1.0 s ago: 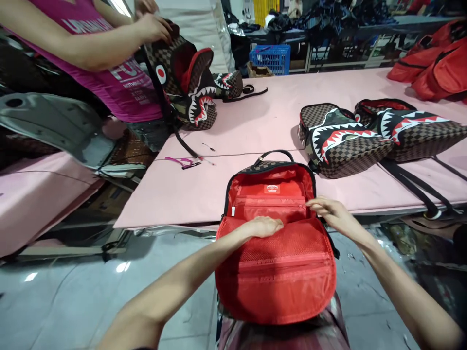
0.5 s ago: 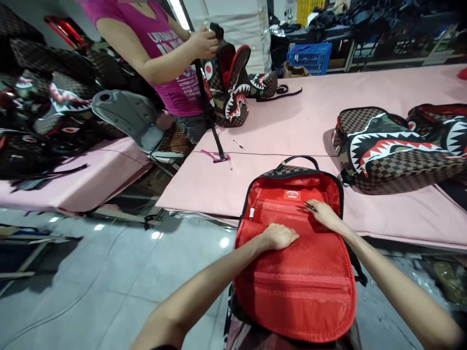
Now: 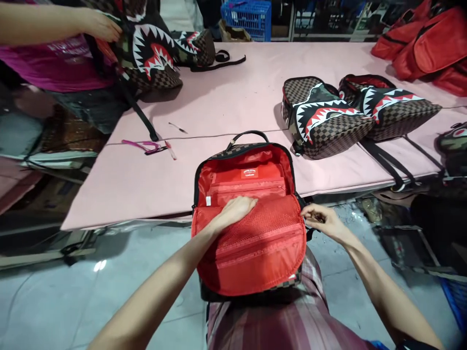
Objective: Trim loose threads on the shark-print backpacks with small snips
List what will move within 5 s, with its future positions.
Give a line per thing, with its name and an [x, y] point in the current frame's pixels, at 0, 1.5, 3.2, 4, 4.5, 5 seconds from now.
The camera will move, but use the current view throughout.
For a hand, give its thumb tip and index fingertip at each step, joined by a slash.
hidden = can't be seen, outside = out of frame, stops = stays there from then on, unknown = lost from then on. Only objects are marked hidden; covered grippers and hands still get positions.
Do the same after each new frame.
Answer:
checkered shark-print backpack: [250, 222] [261, 215] [258, 223] [260, 224] [262, 221] [269, 223]
small black thread snips: [314, 217] [315, 170] hidden hidden [268, 185] [281, 190]
right hand: [306, 221]/[304, 222] [307, 168]/[305, 169] unknown

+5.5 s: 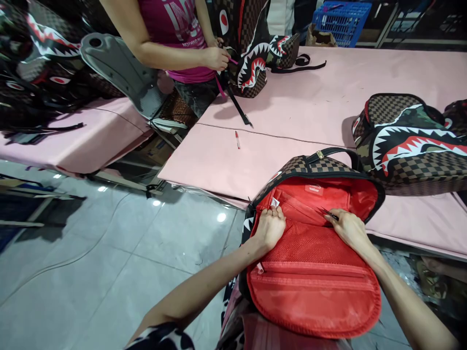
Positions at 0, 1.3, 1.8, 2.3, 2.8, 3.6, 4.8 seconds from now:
checkered shark-print backpack: [312, 243] [308, 246] [301, 233] [301, 240] [309, 233] [304, 241] [307, 229]
small black thread snips: [331, 215] [436, 224] [367, 252] [382, 257] [385, 277] [358, 276] [390, 247]
left hand: [282, 217]/[278, 208] [244, 175]/[249, 173] [254, 214]/[260, 217] [251, 215]/[254, 212] [330, 235]/[326, 217] [333, 328]/[343, 308] [357, 236]/[357, 216]
right hand: [327, 215]/[327, 217] [407, 215]/[396, 210] [359, 245]/[354, 235] [376, 248]/[364, 239] [372, 268]/[358, 256] [356, 269]/[348, 267] [380, 237]/[372, 232]

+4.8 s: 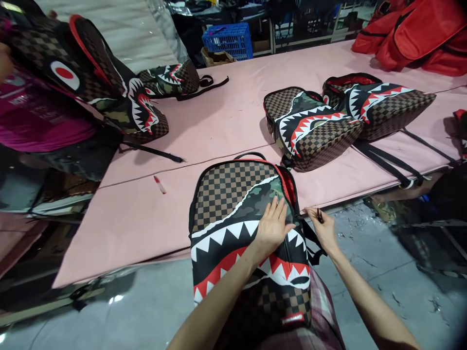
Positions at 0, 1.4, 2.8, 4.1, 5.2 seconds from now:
checkered shark-print backpack: [250, 243] [247, 242] [248, 243] [251, 247] [260, 243]
small black thread snips: [320, 216] [311, 220] [310, 222] [304, 157] [293, 176]
left hand: [294, 222]/[288, 203] [315, 331]/[311, 300] [312, 333]/[312, 306] [289, 168]/[287, 161] unknown
right hand: [309, 211]/[305, 210] [303, 219]/[301, 220] [301, 220]/[300, 220] [294, 158]/[295, 156] [285, 178]/[288, 173]

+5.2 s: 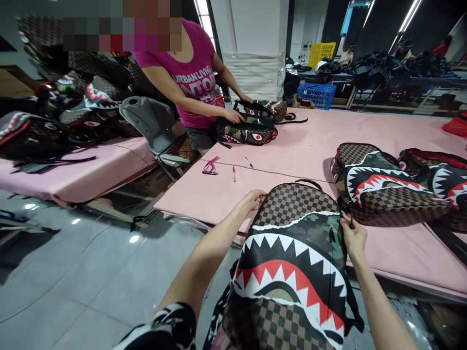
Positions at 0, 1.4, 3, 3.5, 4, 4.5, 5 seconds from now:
small black thread snips: [350, 223] [346, 221] [355, 267] [356, 264] [357, 261] [358, 260] [358, 265]
right hand: [343, 221]/[344, 217] [340, 222]/[343, 214] [348, 266]/[347, 274] [347, 262]/[351, 273] [348, 260]/[347, 270] [347, 259]/[349, 269] [350, 263]/[350, 263]

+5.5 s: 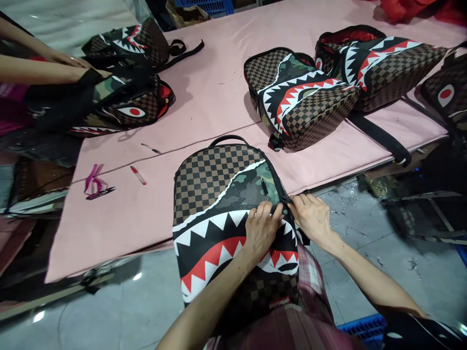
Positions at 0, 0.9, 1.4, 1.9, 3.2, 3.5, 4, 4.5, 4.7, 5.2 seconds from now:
left hand: [280, 217]/[281, 205] [279, 216]/[281, 205] [279, 216]/[281, 205] [280, 215]/[281, 205] [278, 216]/[281, 205] [278, 216]/[281, 204] [278, 216]/[282, 204] [279, 212]/[282, 204] [280, 201]/[279, 199] [276, 202]/[278, 200]

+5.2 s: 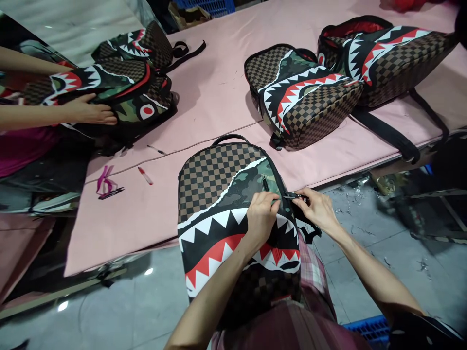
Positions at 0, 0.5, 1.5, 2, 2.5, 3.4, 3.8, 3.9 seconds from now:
small black thread snips: [296, 197] [294, 200] [292, 195] [293, 196] [294, 199] [321, 190] hidden hidden
left hand: [277, 201]/[279, 199] [276, 201]/[278, 199] [276, 197]/[279, 201] [276, 196]/[281, 200] [277, 196]/[281, 200] [309, 253]/[313, 246] [161, 221]/[171, 216] [158, 223]/[169, 219]
right hand: [296, 199]/[295, 196] [289, 200]/[289, 199] [299, 199]/[293, 193] [297, 198]/[291, 193] [298, 201]/[293, 196] [309, 192]/[308, 189] unknown

